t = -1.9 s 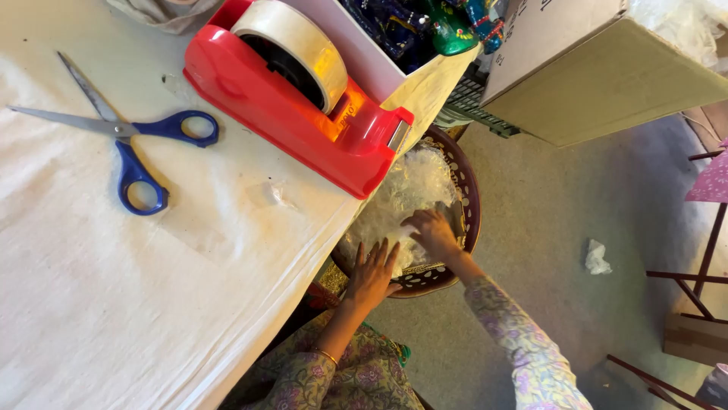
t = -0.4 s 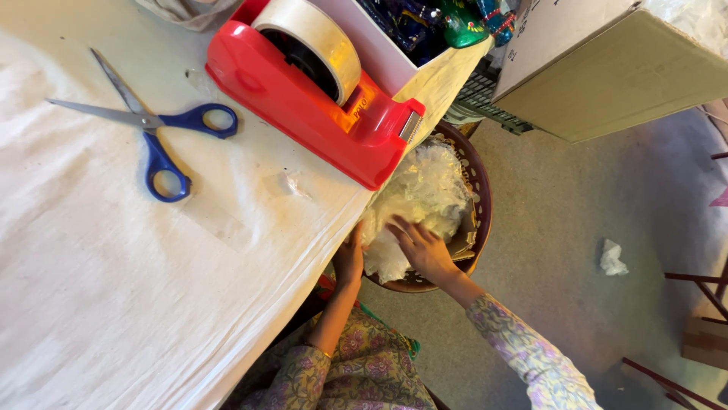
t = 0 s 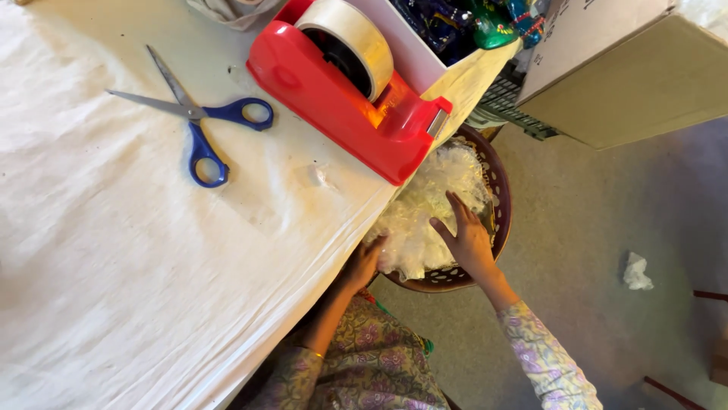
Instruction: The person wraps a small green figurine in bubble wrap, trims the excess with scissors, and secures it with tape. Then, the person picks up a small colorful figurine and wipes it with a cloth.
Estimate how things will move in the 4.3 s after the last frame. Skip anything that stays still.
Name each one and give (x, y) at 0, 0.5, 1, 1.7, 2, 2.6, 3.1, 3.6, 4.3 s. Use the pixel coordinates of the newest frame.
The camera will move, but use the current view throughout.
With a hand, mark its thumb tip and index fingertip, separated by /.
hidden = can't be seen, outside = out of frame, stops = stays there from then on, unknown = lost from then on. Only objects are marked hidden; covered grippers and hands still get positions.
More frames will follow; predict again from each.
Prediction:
clear bubble wrap sheet: (412, 241) (467, 275) (299, 332) outside outside outside outside outside outside
left hand: (384, 234)/(370, 216) (461, 300)/(421, 247) outside unknown
right hand: (431, 224)/(444, 198) (469, 240)/(458, 227) (326, 192)/(285, 128) unknown

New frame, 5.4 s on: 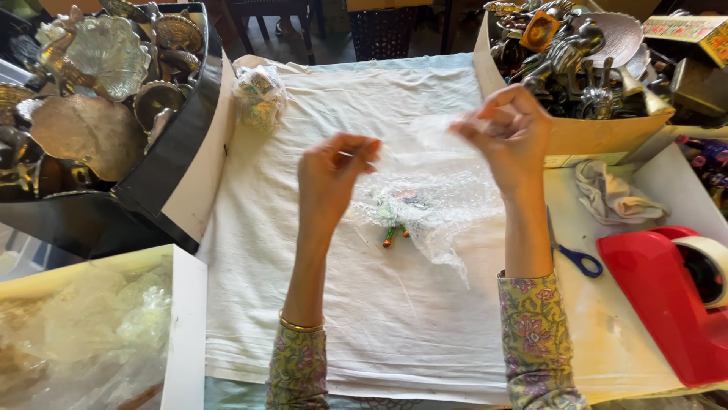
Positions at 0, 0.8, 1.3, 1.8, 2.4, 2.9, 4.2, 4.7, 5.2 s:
clear bubble wrap sheet: (430, 194) (440, 164) (441, 186) (440, 210) (432, 216) (445, 233) (446, 246) (424, 228) (438, 245)
left hand: (375, 144)/(374, 142) (372, 134)/(377, 131) (408, 152)/(413, 138) (383, 130)/(390, 135) (356, 127)/(371, 122) (406, 160)/(399, 155) (423, 184)/(425, 184) (382, 141)/(398, 128) (426, 161)/(401, 129)
right hand: (453, 126)/(482, 113) (501, 95)/(529, 61) (421, 164)/(438, 157) (398, 170)/(412, 170) (435, 135)/(436, 124) (415, 157)/(425, 135) (451, 141)/(449, 150) (427, 144)/(431, 147) (422, 144)/(428, 142)

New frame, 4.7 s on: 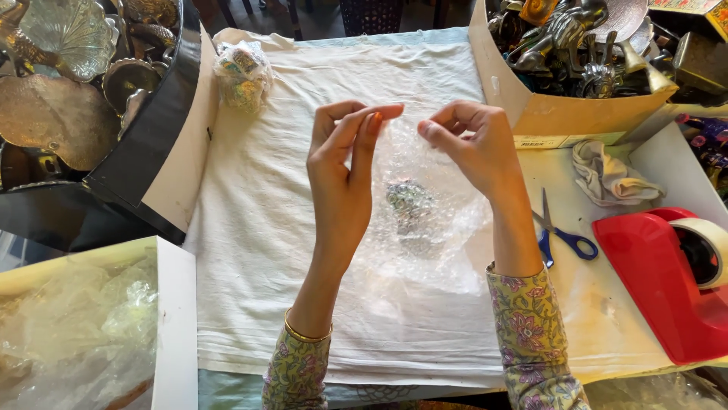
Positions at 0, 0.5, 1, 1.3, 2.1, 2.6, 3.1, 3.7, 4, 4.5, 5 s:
clear bubble wrap sheet: (421, 216) (437, 234) (431, 251) (426, 252) (423, 253) (417, 250) (410, 264) (394, 260) stops
small scrap of clear tape: hidden hidden hidden hidden hidden hidden hidden (498, 98) (453, 106) (409, 121) (344, 111)
left hand: (377, 121)/(393, 107) (423, 143)/(396, 108) (405, 143)/(399, 150) (423, 150)/(402, 144) (427, 164)/(420, 173) (430, 155)/(398, 128) (419, 152)/(415, 146) (413, 186)/(398, 187) (426, 173)/(405, 147) (410, 143)/(399, 112) (333, 113)/(331, 102)
right hand: (423, 124)/(427, 127) (417, 125)/(424, 122) (424, 139)/(425, 135) (427, 125)/(433, 127) (460, 105)/(465, 115) (416, 121)/(422, 124) (422, 115)/(458, 95) (506, 69)/(521, 83) (465, 88)/(469, 92) (424, 106)/(415, 117) (368, 156)/(386, 114)

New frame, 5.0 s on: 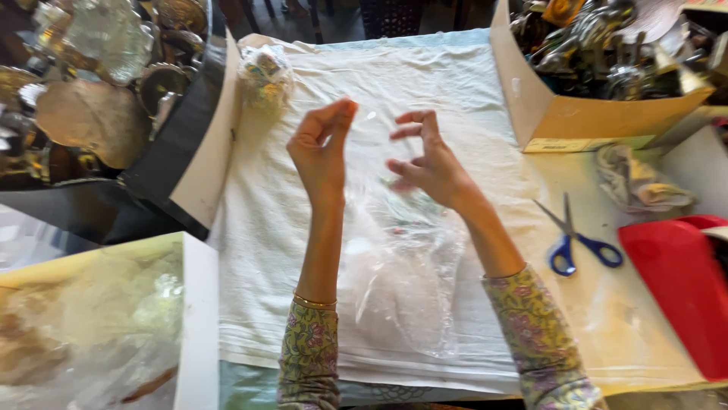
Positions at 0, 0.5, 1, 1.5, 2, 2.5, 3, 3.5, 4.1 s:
clear bubble wrap sheet: (404, 273) (404, 273) (404, 273) (404, 273) (404, 273) (404, 273) (404, 273) (404, 273) (378, 285)
small scrap of clear tape: (362, 112) (372, 111) (409, 117) (392, 128) (411, 113) (425, 112) (411, 123) (117, 200) hidden
left hand: (351, 113)/(349, 103) (359, 115)/(361, 108) (394, 123)/(398, 118) (385, 121)/(381, 116) (385, 113)/(390, 103) (325, 131)/(373, 115) (404, 133)/(403, 118) (118, 189)/(110, 189) (237, 180)/(144, 74)
right hand: (385, 156)/(403, 115) (386, 139)/(387, 98) (411, 117)/(415, 109) (402, 135)/(392, 117) (424, 116)/(433, 105) (442, 112)/(438, 100) (415, 139)/(433, 121) (438, 147)/(454, 132) (420, 167)/(436, 136)

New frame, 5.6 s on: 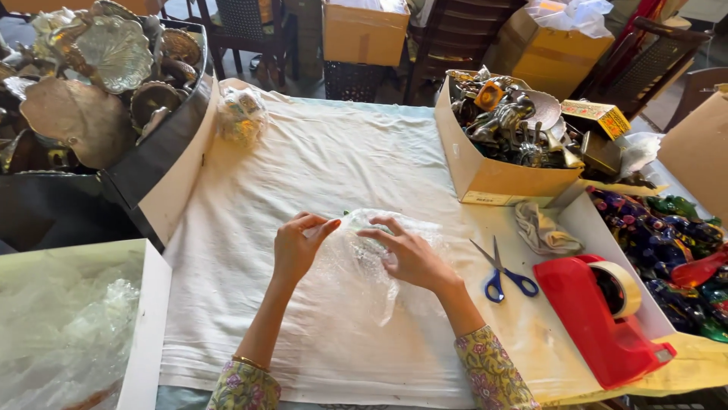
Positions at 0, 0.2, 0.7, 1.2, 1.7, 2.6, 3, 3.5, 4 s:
clear bubble wrap sheet: (381, 262) (377, 261) (400, 259) (405, 254) (388, 239) (395, 270) (396, 271) (363, 273) (368, 277)
left hand: (335, 223)/(328, 223) (333, 218)/(326, 223) (351, 225)/(343, 225) (349, 235)/(350, 229) (298, 210)/(304, 208) (324, 227)/(319, 215) (335, 229)/(327, 211) (266, 200)/(273, 201) (270, 204)/(271, 203)
right hand: (382, 266)/(359, 234) (389, 263)/(357, 232) (361, 247)/(364, 236) (368, 244)/(365, 237) (375, 255)/(376, 247) (381, 200)/(393, 207) (382, 199)/(394, 205) (420, 226)/(414, 222) (421, 199)/(417, 201)

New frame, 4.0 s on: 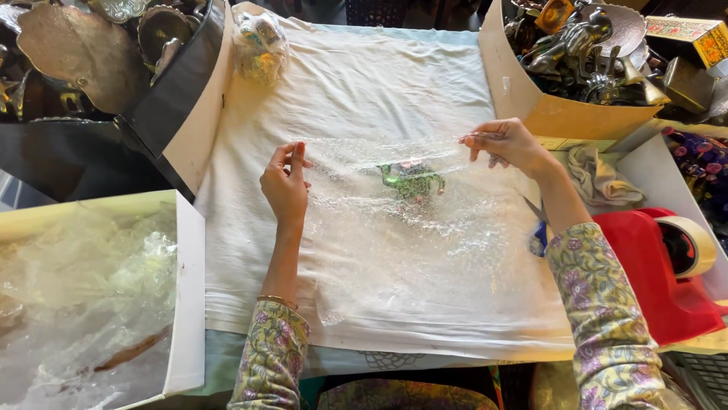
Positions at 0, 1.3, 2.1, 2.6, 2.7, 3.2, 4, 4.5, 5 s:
clear bubble wrap sheet: (409, 225) (408, 243) (402, 217) (406, 219) (404, 220) (406, 212) (405, 213) (398, 215) (380, 210)
left hand: (301, 143)/(301, 143) (393, 194)/(374, 160) (385, 282)/(360, 274) (375, 289)/(363, 283) (365, 298)/(358, 286) (372, 294)/(378, 283) (437, 377)/(445, 286) (396, 195)/(366, 154) (399, 200)/(368, 156)
right hand: (470, 139)/(463, 142) (406, 272)/(400, 259) (409, 203)/(406, 163) (409, 203)/(409, 163) (408, 203)/(409, 163) (408, 203)/(410, 162) (406, 204)/(408, 162) (481, 154)/(476, 138) (454, 187)/(447, 168)

